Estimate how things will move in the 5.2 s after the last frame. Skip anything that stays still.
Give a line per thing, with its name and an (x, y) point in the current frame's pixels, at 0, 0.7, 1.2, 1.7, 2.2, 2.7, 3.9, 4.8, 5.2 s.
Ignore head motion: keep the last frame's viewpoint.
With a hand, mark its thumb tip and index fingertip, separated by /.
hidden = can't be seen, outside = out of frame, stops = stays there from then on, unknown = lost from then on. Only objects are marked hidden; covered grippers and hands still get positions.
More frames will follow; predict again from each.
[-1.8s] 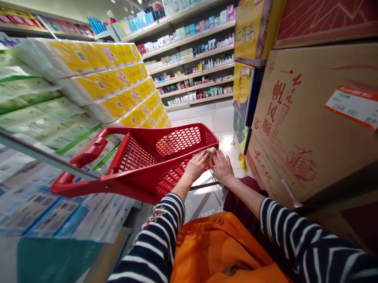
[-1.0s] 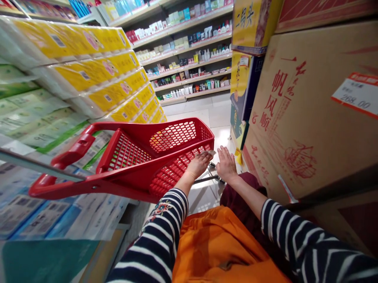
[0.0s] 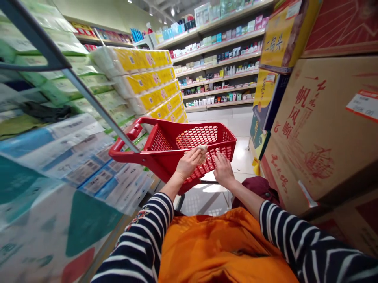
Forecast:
small white cleaning cloth: (203, 150) (187, 157) (178, 168) (167, 169) (154, 164) (157, 170) (149, 182) (152, 184) (161, 178)
left hand: (198, 162)/(203, 157) (183, 167)/(187, 162) (175, 175)/(180, 170) (163, 178)/(169, 173) (150, 173)/(155, 164) (160, 180)/(158, 170) (141, 172)/(150, 172) (145, 181)/(144, 173) (163, 182)/(162, 179)
right hand: (216, 169)/(214, 156) (208, 172)/(204, 159) (196, 175)/(190, 162) (189, 176)/(181, 164) (182, 178)/(172, 167) (160, 185)/(151, 173) (153, 190)/(142, 190) (157, 195)/(145, 190) (162, 181)/(152, 177)

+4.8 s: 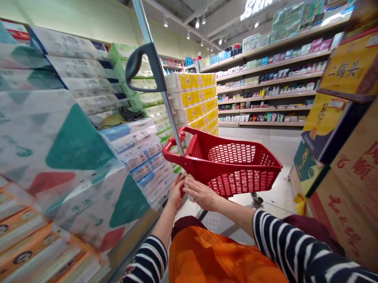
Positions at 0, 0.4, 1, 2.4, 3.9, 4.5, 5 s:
small white cleaning cloth: (189, 186) (200, 183) (194, 182) hidden (236, 163) (236, 162) (220, 164)
left hand: (183, 181)/(183, 174) (200, 187)/(199, 184) (193, 183)/(198, 183) (185, 181)/(176, 167) (207, 171)/(208, 156) (211, 171)/(213, 157) (225, 163)/(229, 163)
right hand: (192, 198)/(183, 190) (200, 185)/(193, 180) (199, 186)/(190, 179) (194, 182)/(186, 176) (237, 165)/(233, 155) (236, 165)/(234, 154) (217, 178)/(217, 158)

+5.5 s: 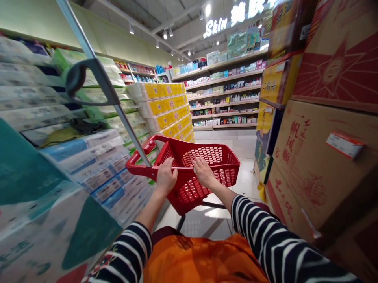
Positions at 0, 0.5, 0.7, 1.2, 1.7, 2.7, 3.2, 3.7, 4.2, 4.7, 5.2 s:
small white cleaning cloth: (195, 167) (211, 168) (200, 170) (205, 170) (221, 169) (213, 172) (216, 170) (217, 169) (213, 167) (196, 170) (186, 171)
left hand: (176, 169)/(175, 159) (172, 179)/(172, 166) (176, 180)/(176, 167) (188, 181)/(188, 168) (192, 182)/(192, 168) (191, 184)/(191, 169) (193, 184)/(192, 170) (175, 179)/(177, 168) (183, 181)/(183, 167) (185, 181)/(185, 166) (176, 183)/(177, 167)
right hand: (196, 168)/(193, 160) (212, 168)/(208, 159) (202, 172)/(197, 163) (207, 172)/(202, 163) (222, 170)/(218, 162) (215, 173)/(209, 165) (218, 172)/(212, 164) (218, 170)/(213, 163) (215, 167)/(210, 161) (198, 170)/(193, 163) (190, 174)/(183, 167)

